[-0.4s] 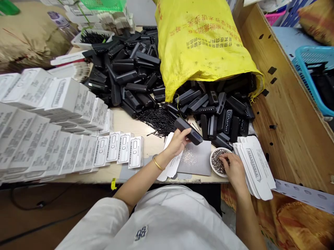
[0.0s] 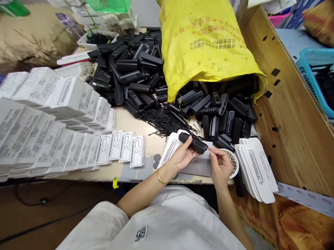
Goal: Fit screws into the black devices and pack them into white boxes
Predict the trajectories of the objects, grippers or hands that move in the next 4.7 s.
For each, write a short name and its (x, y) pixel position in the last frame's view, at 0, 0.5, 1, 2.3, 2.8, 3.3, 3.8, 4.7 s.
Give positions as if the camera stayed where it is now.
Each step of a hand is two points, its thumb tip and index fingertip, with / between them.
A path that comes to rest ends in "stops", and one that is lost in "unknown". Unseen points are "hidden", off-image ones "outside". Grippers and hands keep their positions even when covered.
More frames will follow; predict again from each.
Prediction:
black plastic device: (193, 143) (191, 146) (192, 145) (192, 156) (186, 161) (186, 161) (186, 161) (202, 150)
white cardboard box: (170, 151) (170, 151) (170, 151) (170, 153) (173, 162) (178, 171) (175, 176) (166, 155)
left hand: (193, 136)/(195, 139) (193, 139)/(193, 141) (194, 142)/(193, 140) (178, 154)/(174, 136) (179, 147)/(179, 134) (186, 151)/(179, 136) (182, 150)/(178, 136) (172, 159)/(168, 139)
right hand: (211, 152)/(210, 152) (207, 153)/(205, 154) (208, 157)/(204, 158) (184, 140)/(186, 142) (184, 141)/(185, 136) (188, 141)/(187, 144) (189, 147)/(187, 147) (201, 158)/(202, 144)

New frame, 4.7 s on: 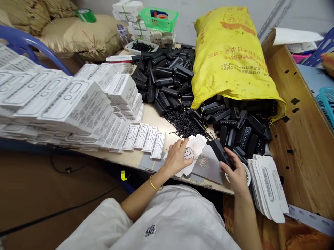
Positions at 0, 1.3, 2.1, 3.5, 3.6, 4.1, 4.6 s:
black plastic device: (221, 154) hidden (204, 144) hidden hidden hidden hidden
white cardboard box: (190, 151) (195, 137) (204, 143) (129, 133) (132, 138) stops
left hand: (191, 157)/(191, 138) (196, 143)/(194, 124) (205, 149)/(205, 137) (148, 133)/(139, 120) (158, 132)/(151, 119) (199, 124)/(202, 124) (197, 127)/(201, 125)
right hand: (218, 161)/(220, 149) (217, 133)/(215, 135) (206, 135)/(210, 129) (228, 149)/(224, 149) (232, 153)/(230, 153) (233, 165)/(232, 167) (234, 162)/(233, 164)

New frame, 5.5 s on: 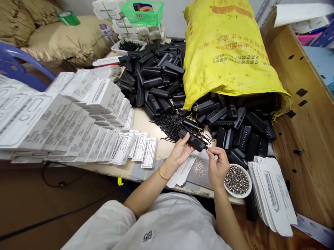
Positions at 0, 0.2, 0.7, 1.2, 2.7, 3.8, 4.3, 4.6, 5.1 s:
black plastic device: (193, 140) (194, 142) (199, 145) (207, 157) hidden (213, 167) (190, 143) (181, 143) (215, 155)
white cardboard box: (183, 170) (183, 170) (183, 170) (183, 170) (190, 178) (191, 151) (186, 150) (180, 145) (216, 158)
left hand: (190, 133)/(193, 134) (192, 135)/(193, 135) (198, 145)/(197, 139) (211, 158)/(207, 140) (199, 160)/(188, 140) (193, 158)/(192, 139) (185, 153)/(184, 136) (183, 150)/(178, 131) (219, 168)/(213, 143)
right hand: (209, 151)/(207, 151) (210, 152)/(208, 153) (218, 161)/(219, 157) (227, 156)/(225, 154) (204, 147)/(202, 151) (212, 166)/(210, 160) (199, 134)/(198, 141) (208, 134)/(205, 134) (236, 155)/(242, 154)

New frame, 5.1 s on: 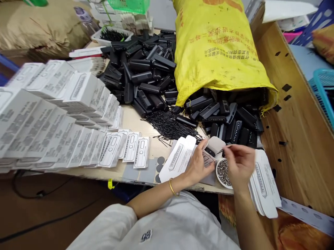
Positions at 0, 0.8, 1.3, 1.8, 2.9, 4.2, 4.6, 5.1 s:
black plastic device: (186, 122) (186, 122) (186, 122) (188, 123) (197, 149) (205, 145) stops
white cardboard box: (211, 153) (207, 158) (122, 140) (118, 147) stops
white cardboard box: (177, 158) (177, 158) (177, 158) (177, 158) (177, 158) (178, 155) (170, 167) (184, 170)
left hand: (213, 164)/(207, 139) (217, 166)/(211, 144) (140, 142)/(132, 133) (178, 124)/(186, 120) (196, 143)/(198, 146) (178, 158)/(172, 140) (182, 155)/(189, 153) (191, 148)/(190, 142)
right hand: (230, 150)/(235, 148) (213, 159)/(209, 155) (229, 152)/(224, 150) (227, 165)/(226, 167) (213, 160)/(212, 160) (184, 147)/(185, 143) (188, 143)/(193, 146) (192, 147)/(192, 144)

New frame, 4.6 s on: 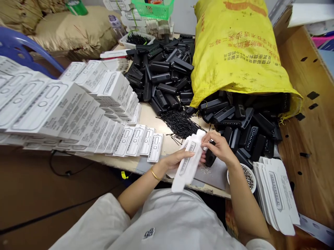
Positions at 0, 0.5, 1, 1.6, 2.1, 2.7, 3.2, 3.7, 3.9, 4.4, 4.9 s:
black plastic device: (210, 157) (210, 157) hidden hidden (212, 151) (198, 140) (203, 145) hidden hidden hidden hidden
white cardboard box: (187, 162) (199, 168) (193, 166) (201, 165) (193, 142) (195, 144) (203, 150) (210, 148) (218, 156) stops
left hand: (196, 153)/(202, 152) (205, 148)/(203, 142) (202, 147)/(192, 134) (202, 149)/(202, 136) (204, 150)/(194, 136) (194, 151)/(194, 129) (211, 159)/(201, 136) (208, 158)/(208, 136) (212, 165)/(217, 142) (219, 168)/(220, 152) (227, 169)/(220, 145)
right hand: (201, 143)/(206, 146) (205, 146)/(205, 145) (203, 139)/(203, 143) (212, 138)/(211, 141) (212, 163)/(204, 159) (213, 132)/(210, 135) (210, 137)/(209, 136) (236, 141)/(231, 142) (231, 157)/(225, 163) (224, 151)/(223, 147) (227, 156)/(224, 151)

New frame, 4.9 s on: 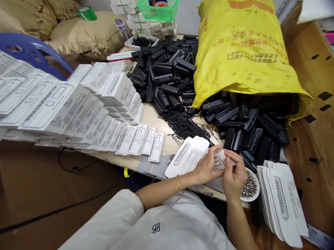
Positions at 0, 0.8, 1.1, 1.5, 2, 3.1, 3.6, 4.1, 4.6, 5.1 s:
black plastic device: hidden hidden hidden hidden (230, 139) (230, 139) (230, 137) (221, 140) (203, 149) (204, 151)
white cardboard box: (219, 160) (218, 161) (174, 139) (147, 144) stops
left hand: (227, 171)/(221, 146) (228, 170)/(223, 150) (181, 144)/(177, 133) (180, 141)/(178, 136) (199, 126)/(193, 118) (225, 153)/(224, 143) (228, 145)/(225, 131) (212, 145)/(212, 136) (198, 137)/(201, 141) (198, 139)/(200, 142)
right hand: (228, 158)/(224, 153) (223, 165)/(218, 156) (235, 163)/(233, 154) (232, 161)/(230, 157) (222, 159)/(220, 157) (243, 173)/(241, 174) (239, 175)/(238, 178) (238, 167)/(236, 167) (218, 163)/(217, 163) (217, 162)/(214, 163)

